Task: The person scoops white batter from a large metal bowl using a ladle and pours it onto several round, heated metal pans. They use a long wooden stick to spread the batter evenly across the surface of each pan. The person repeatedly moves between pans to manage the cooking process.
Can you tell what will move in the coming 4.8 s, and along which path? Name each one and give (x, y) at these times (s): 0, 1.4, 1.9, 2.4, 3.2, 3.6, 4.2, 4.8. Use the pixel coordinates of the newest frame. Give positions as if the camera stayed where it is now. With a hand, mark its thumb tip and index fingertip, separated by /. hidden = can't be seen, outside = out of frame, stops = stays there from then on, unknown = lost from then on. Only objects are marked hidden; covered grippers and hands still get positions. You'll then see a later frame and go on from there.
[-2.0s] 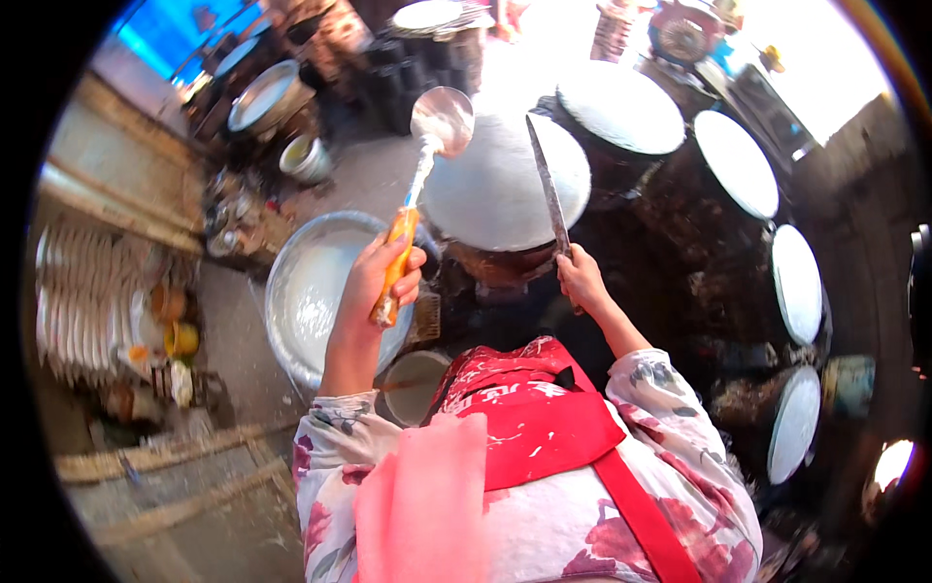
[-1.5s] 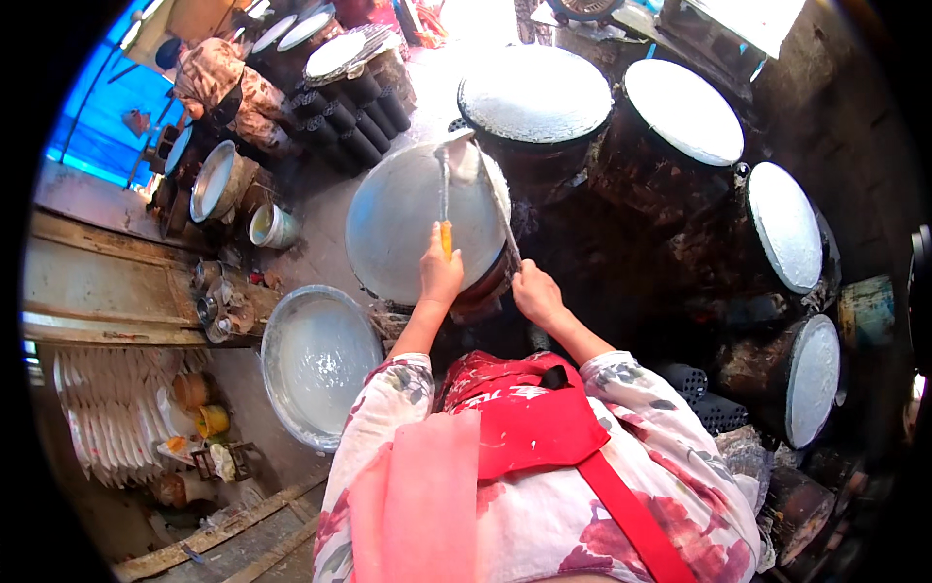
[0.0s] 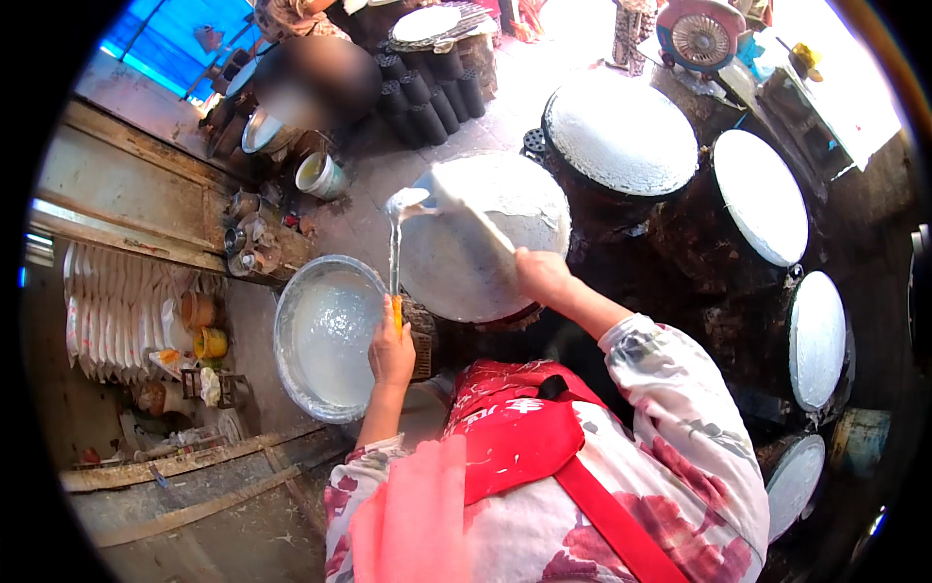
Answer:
metal ladle with orange handle: (395, 262) (361, 330) (405, 346) (371, 330) (363, 345) (375, 337) (392, 328) (399, 314)
long flat wooden spreading stick: (484, 223) (476, 185) (518, 288) (480, 319) (513, 300) (492, 323) (539, 218) (564, 218)
left hand: (405, 327)/(381, 295) (397, 375)/(377, 359) (429, 407)/(404, 384) (399, 390)/(382, 365) (384, 395)/(382, 375) (388, 381)/(392, 367) (399, 380)/(405, 373) (404, 365)/(410, 358)
right hand: (527, 268)/(527, 264) (538, 209)/(536, 208) (604, 295)/(606, 291) (506, 356)/(512, 356) (539, 357)/(545, 364) (548, 360)/(556, 361) (588, 262)/(595, 267) (590, 270)/(591, 271)

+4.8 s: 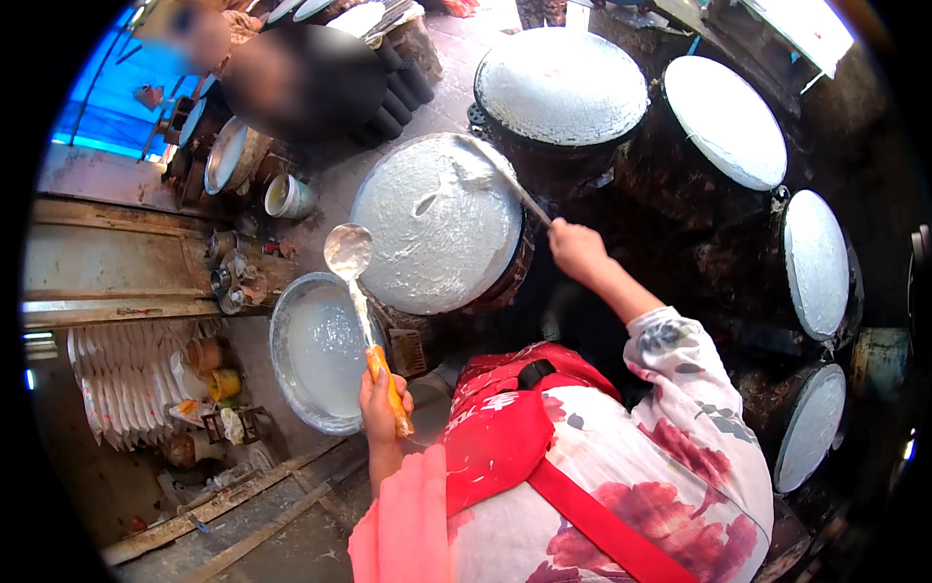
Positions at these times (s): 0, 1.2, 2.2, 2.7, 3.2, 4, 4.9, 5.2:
metal ladle with orange handle: (364, 321) (379, 312) (335, 349) (313, 387) (319, 396) (348, 352) (261, 431) (236, 437)
long flat wooden spreading stick: (515, 187) (474, 236) (443, 198) (446, 254) (469, 294) (449, 319) (391, 309) (389, 321)
left hand: (379, 369)/(385, 361) (392, 348)/(396, 344) (337, 385)/(353, 365) (321, 412)/(331, 398) (327, 416)/(333, 406) (368, 372)/(365, 372) (276, 455)/(280, 458) (255, 458)/(259, 451)
right hand: (554, 234)/(556, 235) (524, 294)/(529, 295) (485, 257)/(492, 256) (507, 296)/(512, 294) (505, 332)/(515, 327) (513, 371)/(523, 367) (453, 354)/(464, 358) (449, 365)/(457, 368)

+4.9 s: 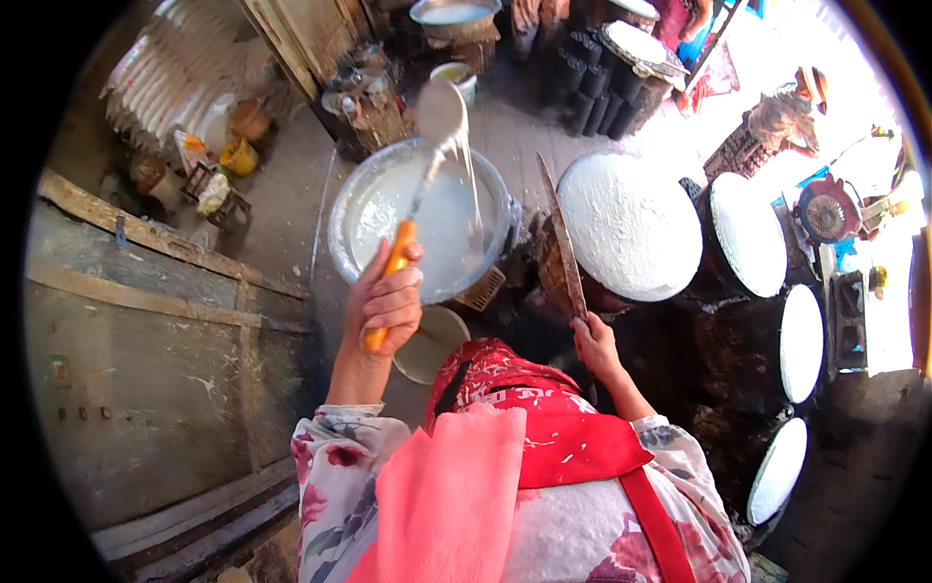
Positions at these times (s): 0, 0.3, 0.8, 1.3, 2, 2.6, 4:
metal ladle with orange handle: (417, 204) (349, 180) (427, 203) (733, 183) (758, 233) (737, 197) (715, 202)
long flat wooden spreading stick: (564, 245) (553, 252) (602, 274) (748, 286) (766, 268) (764, 257) (764, 220)
left hand: (385, 243)/(409, 249) (335, 221)/(360, 219) (421, 220)/(434, 232) (713, 178)/(725, 200) (743, 256)/(746, 235) (725, 227)/(725, 201) (710, 256)/(705, 226)
right hand: (576, 321)/(576, 331) (563, 325)/(563, 334) (596, 346)/(592, 355) (728, 321)/(720, 330) (750, 295)/(747, 301) (757, 288)/(752, 290) (772, 268)/(770, 265)

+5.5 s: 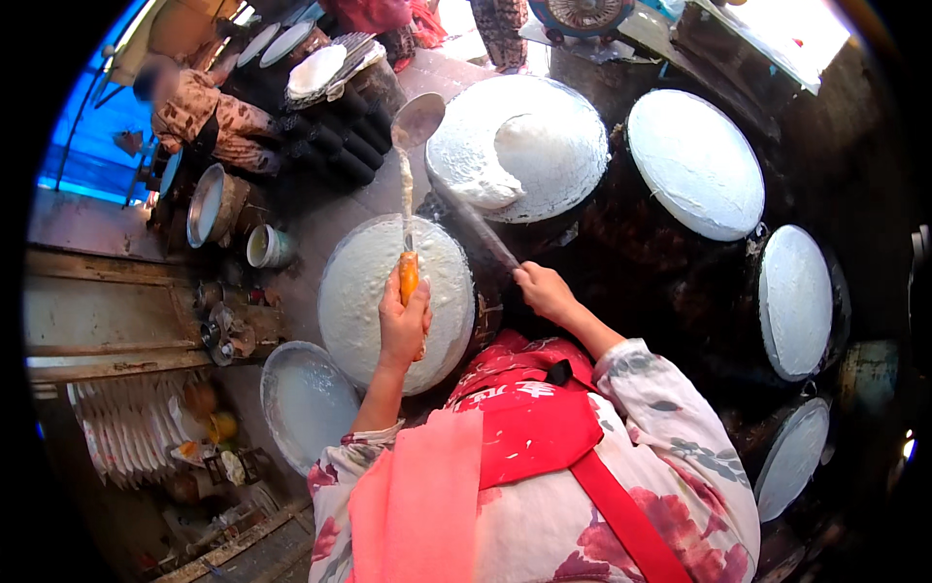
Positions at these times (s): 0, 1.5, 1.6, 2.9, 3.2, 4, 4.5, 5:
metal ladle with orange handle: (406, 226) (441, 229) (442, 229) hidden (459, 212) (450, 229) stops
long flat wooden spreading stick: (479, 229) (588, 179) (588, 169) (554, 145) (557, 129) (505, 145) (506, 125) (559, 127)
left hand: (426, 285)/(414, 260) (440, 275)/(445, 266) (441, 274)/(446, 265) unknown
right hand: (520, 271)/(523, 279) (625, 235)/(625, 245) (624, 224)/(624, 234) (594, 193)/(593, 195) (605, 171)/(604, 173) (566, 163)/(570, 164) (569, 148)/(569, 150) (603, 145)/(605, 146)

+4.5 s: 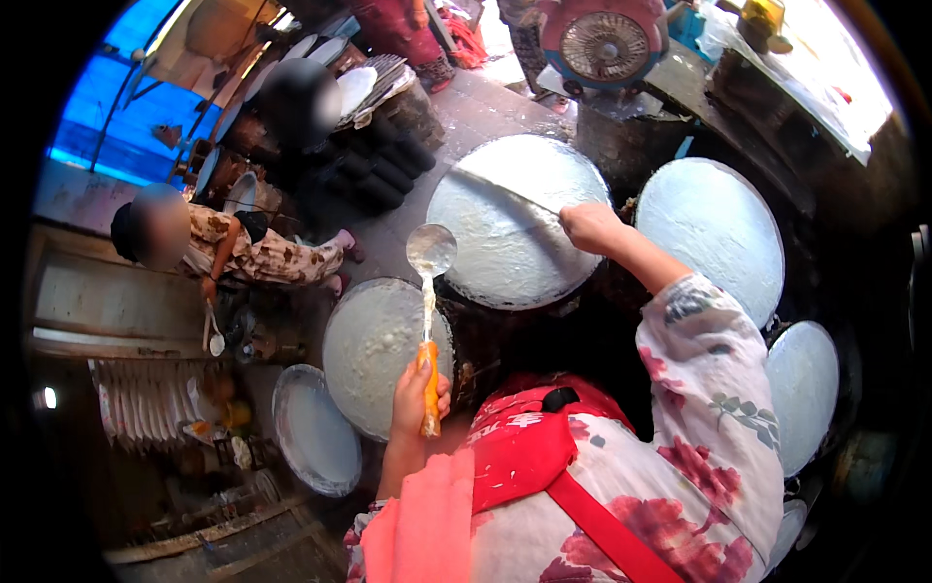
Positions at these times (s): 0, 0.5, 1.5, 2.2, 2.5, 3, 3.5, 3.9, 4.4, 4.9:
metal ladle with orange handle: (428, 324) (430, 322) (433, 300) (401, 319) (385, 306) (346, 358) (321, 402) (305, 419) (301, 437) (310, 470)
long flat wooden spreading stick: (513, 194) (568, 201) (518, 273) (439, 254) (530, 180) (503, 222) (492, 319) (527, 293) (498, 365) (536, 374)
left hand: (425, 360)/(436, 354) (433, 351)/(443, 350) (436, 331)/(440, 329) (404, 351)/(421, 340) (382, 346)/(405, 325) (348, 391)/(364, 372) (327, 424)/(334, 411) (313, 436)/(318, 427) (310, 451)/(315, 443) (325, 486)/(327, 478)
right hand: (576, 226)/(577, 226) (612, 228)/(615, 227) (534, 334)/(543, 337) (483, 327)/(491, 327) (554, 246)/(561, 249) (555, 265)/(561, 265) (560, 359)/(570, 357) (550, 369)/(563, 369) (548, 421)/(561, 424) (549, 435)/(559, 436)

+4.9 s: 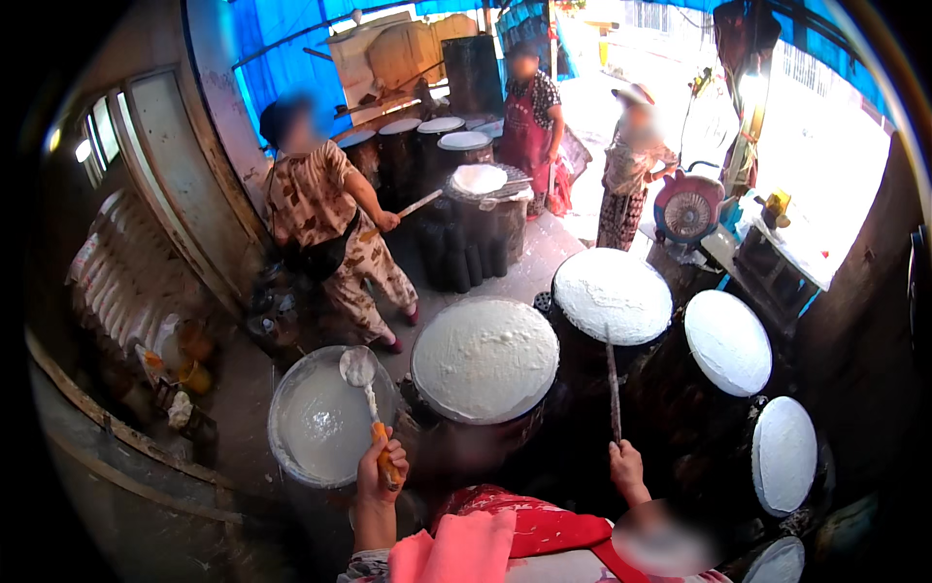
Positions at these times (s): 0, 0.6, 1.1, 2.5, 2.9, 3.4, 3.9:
metal ladle with orange handle: (373, 412) (359, 453) (357, 418) (273, 407) (347, 360) (612, 355) (715, 335)
long flat wooden spreading stick: (613, 391) (596, 421) (598, 418) (529, 384) (572, 397) (688, 415) (762, 430)
left hand: (379, 438)/(387, 430) (357, 467)/(369, 472) (358, 441)/(350, 433) (292, 435)/(293, 441) (331, 375)/(350, 378) (580, 355)/(607, 370) (688, 332)/(709, 348)
right hand: (612, 445)/(615, 453) (595, 485)/(598, 493) (597, 487)/(602, 497) (539, 454)/(543, 462) (565, 466)/(567, 471) (670, 454)/(667, 465) (733, 477)/(731, 486)

